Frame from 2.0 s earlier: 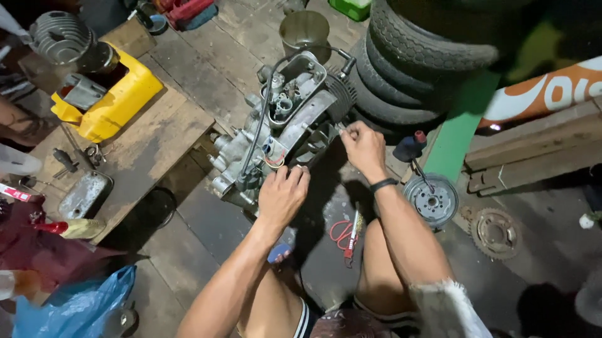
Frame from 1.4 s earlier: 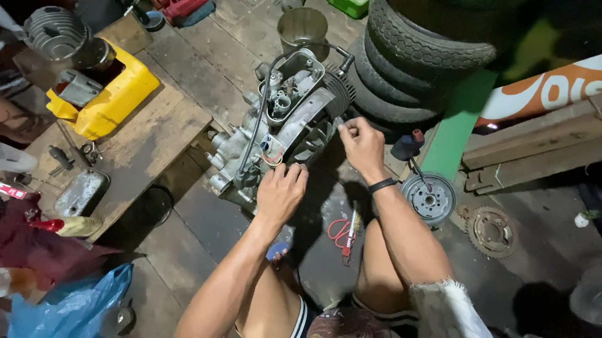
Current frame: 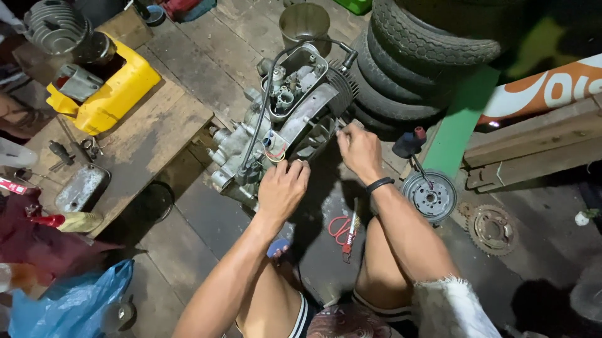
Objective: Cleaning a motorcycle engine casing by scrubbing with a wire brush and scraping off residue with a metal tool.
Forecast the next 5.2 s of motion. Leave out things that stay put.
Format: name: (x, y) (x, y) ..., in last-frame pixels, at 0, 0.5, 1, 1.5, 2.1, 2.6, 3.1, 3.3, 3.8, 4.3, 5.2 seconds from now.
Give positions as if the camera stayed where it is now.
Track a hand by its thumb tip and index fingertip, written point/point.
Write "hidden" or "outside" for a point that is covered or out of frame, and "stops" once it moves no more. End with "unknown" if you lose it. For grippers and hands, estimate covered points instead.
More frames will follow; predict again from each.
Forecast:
small metal hand tool: (340, 125) (342, 125) (341, 124) (344, 125) (342, 122) (344, 127) (337, 152) (348, 137) (346, 130) (350, 121) (341, 122)
right hand: (338, 138)/(342, 138) (339, 139)/(343, 140) (343, 134)/(345, 134) (343, 132)/(347, 132) (346, 132)/(348, 131) (344, 133)/(347, 134) (341, 154)/(343, 154) (351, 144)/(355, 143) (352, 141)/(355, 140) (356, 125)/(360, 124) (343, 127)/(346, 127)

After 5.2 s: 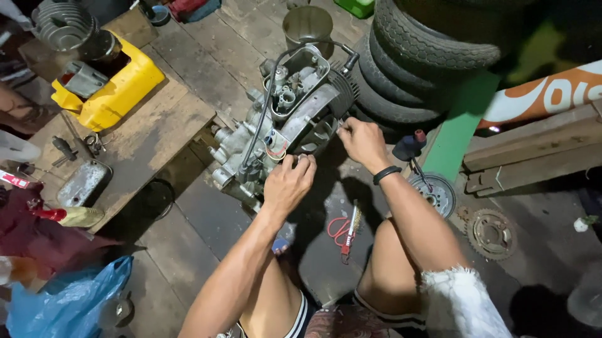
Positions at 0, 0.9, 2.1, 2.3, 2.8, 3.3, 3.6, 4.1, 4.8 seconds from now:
small metal hand tool: (341, 125) (339, 120) (351, 124) (353, 129) (340, 134) (338, 144) (346, 146) (346, 149) (334, 139)
left hand: (307, 160)/(309, 155) (308, 163)/(307, 166) (306, 171)/(301, 174) (303, 174)/(303, 174) (308, 172)/(305, 171) (307, 171)/(305, 172) (307, 173)/(306, 173) (310, 185)/(308, 185) (303, 177)/(300, 179)
right hand: (343, 130)/(346, 130) (343, 125)/(348, 126) (355, 132)/(357, 126) (359, 137)/(363, 132) (348, 142)/(352, 139) (347, 150)/(356, 154) (348, 151)/(354, 149) (356, 156)/(360, 151) (343, 147)/(348, 148)

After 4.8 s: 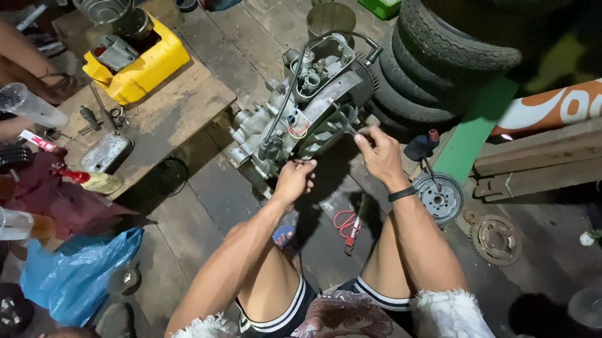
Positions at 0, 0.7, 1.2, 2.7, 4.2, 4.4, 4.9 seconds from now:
small metal hand tool: (350, 128) (350, 127) (347, 120) (352, 120) (353, 110) (353, 121) (354, 124)
left hand: (316, 165)/(312, 168) (310, 157)/(315, 174) (309, 153)/(313, 170) (324, 159)/(325, 145) (324, 157)/(324, 142) (324, 160)/(324, 146) (325, 162)/(326, 147)
right hand: (358, 136)/(363, 138) (359, 139)/(365, 138) (362, 134)/(369, 139) (355, 128)/(363, 129) (358, 124)/(363, 123) (361, 121)/(364, 121) (360, 126)/(365, 127)

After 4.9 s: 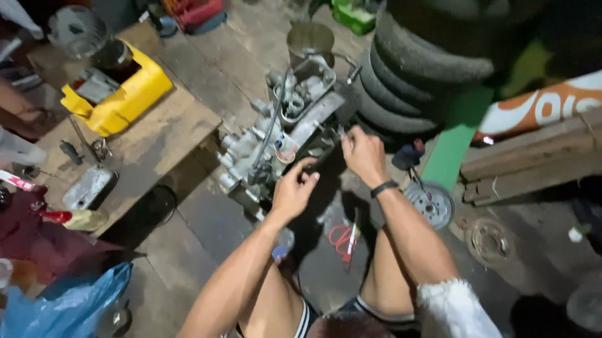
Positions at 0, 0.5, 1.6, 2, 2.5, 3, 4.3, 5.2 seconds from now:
small metal hand tool: (340, 134) (342, 137) (337, 128) (354, 127) (339, 128) (334, 123) (341, 122) (343, 126)
right hand: (346, 136)/(351, 136) (348, 137)/(351, 136) (346, 136)/(350, 136) (356, 141)/(363, 139) (344, 133)/(350, 134) (345, 125)/(350, 126) (347, 124)/(352, 125) (348, 127)/(353, 130)

